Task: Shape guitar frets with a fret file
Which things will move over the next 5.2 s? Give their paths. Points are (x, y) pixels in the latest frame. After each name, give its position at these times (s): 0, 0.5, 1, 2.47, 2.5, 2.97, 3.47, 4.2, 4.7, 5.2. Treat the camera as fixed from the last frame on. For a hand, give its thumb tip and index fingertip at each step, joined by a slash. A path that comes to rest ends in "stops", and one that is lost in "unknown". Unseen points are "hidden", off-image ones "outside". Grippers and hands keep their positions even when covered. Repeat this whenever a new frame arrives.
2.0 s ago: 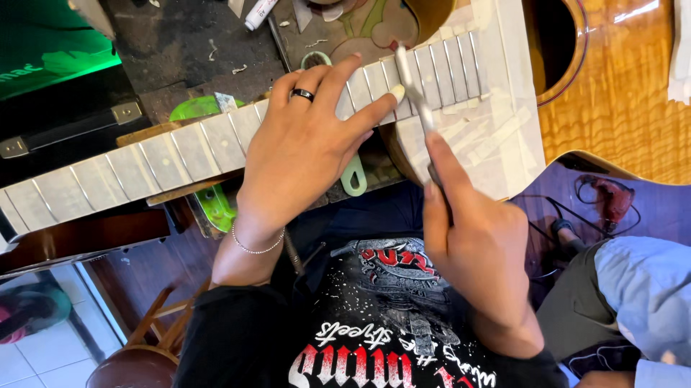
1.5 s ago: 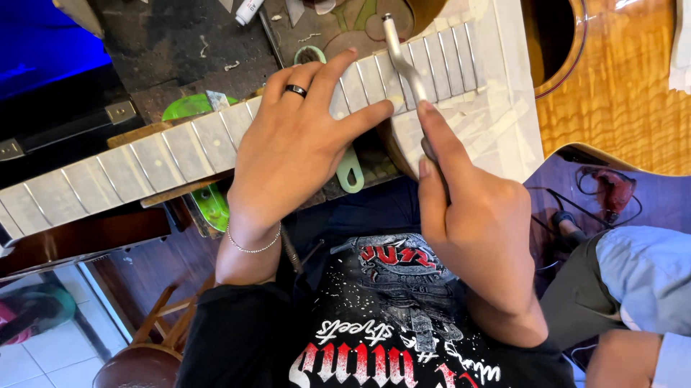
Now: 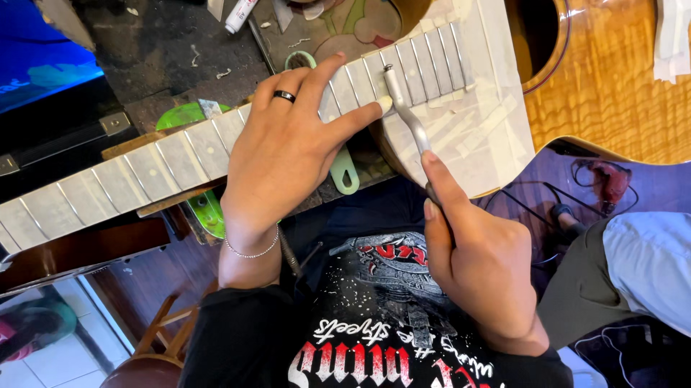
offset metal fret file with wooden handle: (424, 147) (422, 148) (408, 117) (424, 147) (422, 143) (411, 119) (407, 85) (562, 123) (611, 225) (494, 215)
left hand: (345, 120)/(373, 107) (346, 121)/(373, 106) (356, 121)/(375, 105) (351, 121)/(375, 105) (350, 120)/(375, 104) (352, 121)/(373, 105) (352, 121)/(373, 104) (342, 133)/(359, 106) unknown
right hand: (433, 209)/(433, 160) (431, 208)/(430, 161) (415, 181)/(415, 130) (429, 203)/(430, 155) (429, 203)/(431, 156) (420, 179)/(419, 127) (420, 161)/(418, 104) (544, 188)/(593, 138) (570, 289)/(607, 231) (494, 262)/(508, 218)

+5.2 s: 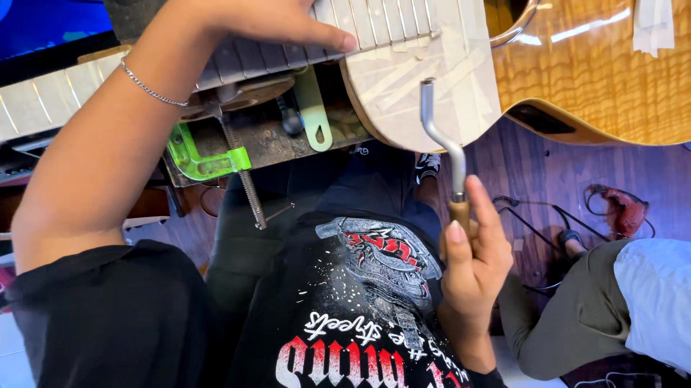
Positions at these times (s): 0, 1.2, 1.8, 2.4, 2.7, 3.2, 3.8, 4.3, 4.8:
offset metal fret file with wooden handle: (459, 178) (386, 100) (382, 87) (376, 63) (374, 55) (371, 45) (388, 92) (389, 111) (380, 86)
left hand: (350, 47)/(359, 20) (350, 33)/outside (351, 33)/(358, 10) (347, 30)/outside (347, 28)/outside (349, 32)/(354, 17) (349, 34)/(361, 14) (350, 32)/(364, 16) (342, 29)/(373, 8)
right hand: (454, 224)/(474, 183) (385, 160)/(391, 113) (380, 148)/(386, 98) (379, 131)/(381, 74) (379, 123)/(383, 68) (374, 114)/(377, 57) (388, 152)/(393, 103) (390, 170)/(395, 123) (382, 148)/(384, 98)

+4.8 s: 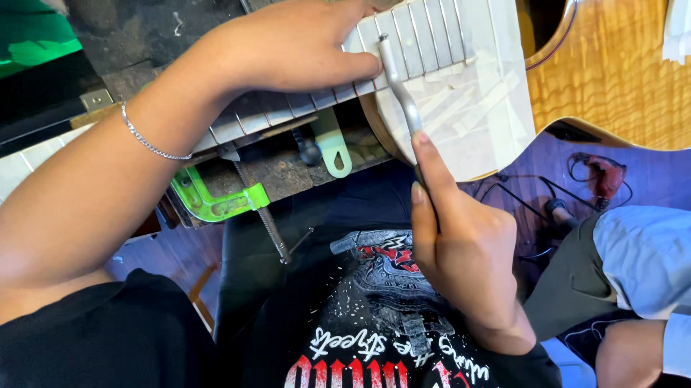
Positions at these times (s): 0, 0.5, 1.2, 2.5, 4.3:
offset metal fret file with wooden handle: (416, 127) (462, 154) (417, 155) (418, 137) (542, 111)
left hand: (368, 65)/(395, 36) (365, 64)/(383, 48) (376, 72)/(391, 32) (375, 72)/(380, 32) (381, 34)/(350, 29)
right hand: (422, 190)/(422, 140) (467, 213)/(476, 163) (421, 212)/(422, 169) (422, 196)/(424, 148) (519, 165)/(557, 118)

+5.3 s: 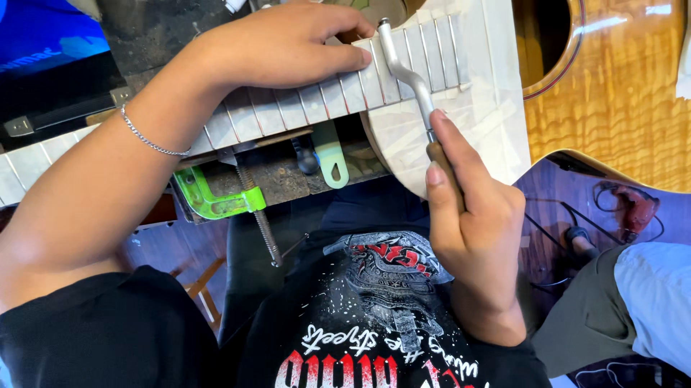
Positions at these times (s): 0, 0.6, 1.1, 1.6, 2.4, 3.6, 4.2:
offset metal fret file with wooden handle: (428, 112) (396, 135) (390, 105) (439, 115) (402, 173) (372, 110) (376, 136)
left hand: (364, 58)/(377, 52) (364, 57)/(377, 51) (365, 60)/(364, 61) (352, 63)/(380, 56) (350, 125)/(365, 58) stops
right hand: (437, 171)/(439, 124) (398, 190)/(400, 142) (396, 179)/(397, 127) (439, 180)/(451, 124) (406, 234)/(408, 187) (378, 185)/(379, 133) (379, 191)/(381, 141)

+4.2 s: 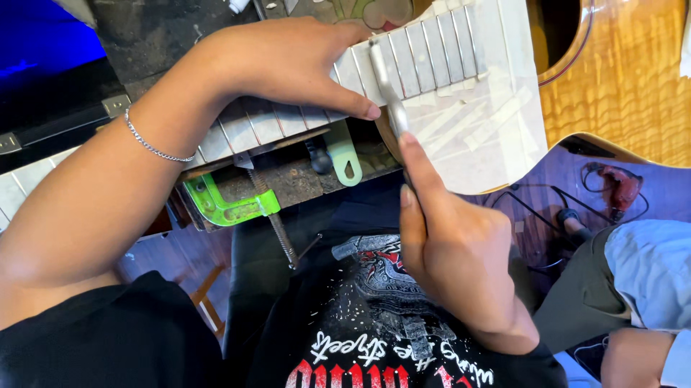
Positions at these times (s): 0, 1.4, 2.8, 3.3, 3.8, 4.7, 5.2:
offset metal fret file with wooden handle: (402, 128) (399, 98) (401, 109) (392, 95) (411, 70) (445, 164) (406, 168)
left hand: (373, 120)/(378, 54) (374, 119)/(371, 58) (375, 124)/(372, 62) (372, 121)/(382, 55) (371, 115)/(372, 59) (367, 98)/(372, 59) (370, 103)/(373, 59)
right hand: (406, 184)/(408, 133) (407, 172)/(409, 113) (408, 177)/(410, 122) (400, 169)/(403, 110) (421, 150)/(426, 89) (454, 220)/(455, 165) (409, 223)/(409, 177)

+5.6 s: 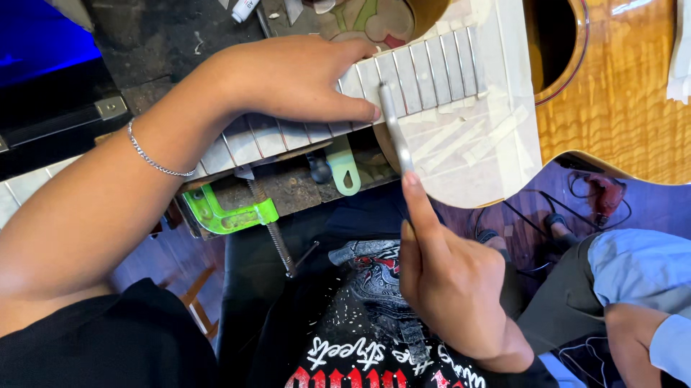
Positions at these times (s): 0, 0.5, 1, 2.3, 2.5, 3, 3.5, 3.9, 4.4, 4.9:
offset metal fret file with wooden handle: (407, 167) (403, 135) (412, 157) (400, 115) (404, 141) (413, 163) (406, 143) (410, 145) (413, 157) (412, 148)
right hand: (410, 221)/(412, 174) (407, 208)/(408, 157) (411, 217)/(417, 165) (405, 190)/(410, 132) (408, 205)/(412, 151) (414, 221)/(420, 174) (408, 202)/(414, 148) (410, 206)/(416, 149) (414, 213)/(419, 162) (415, 209)/(419, 160)

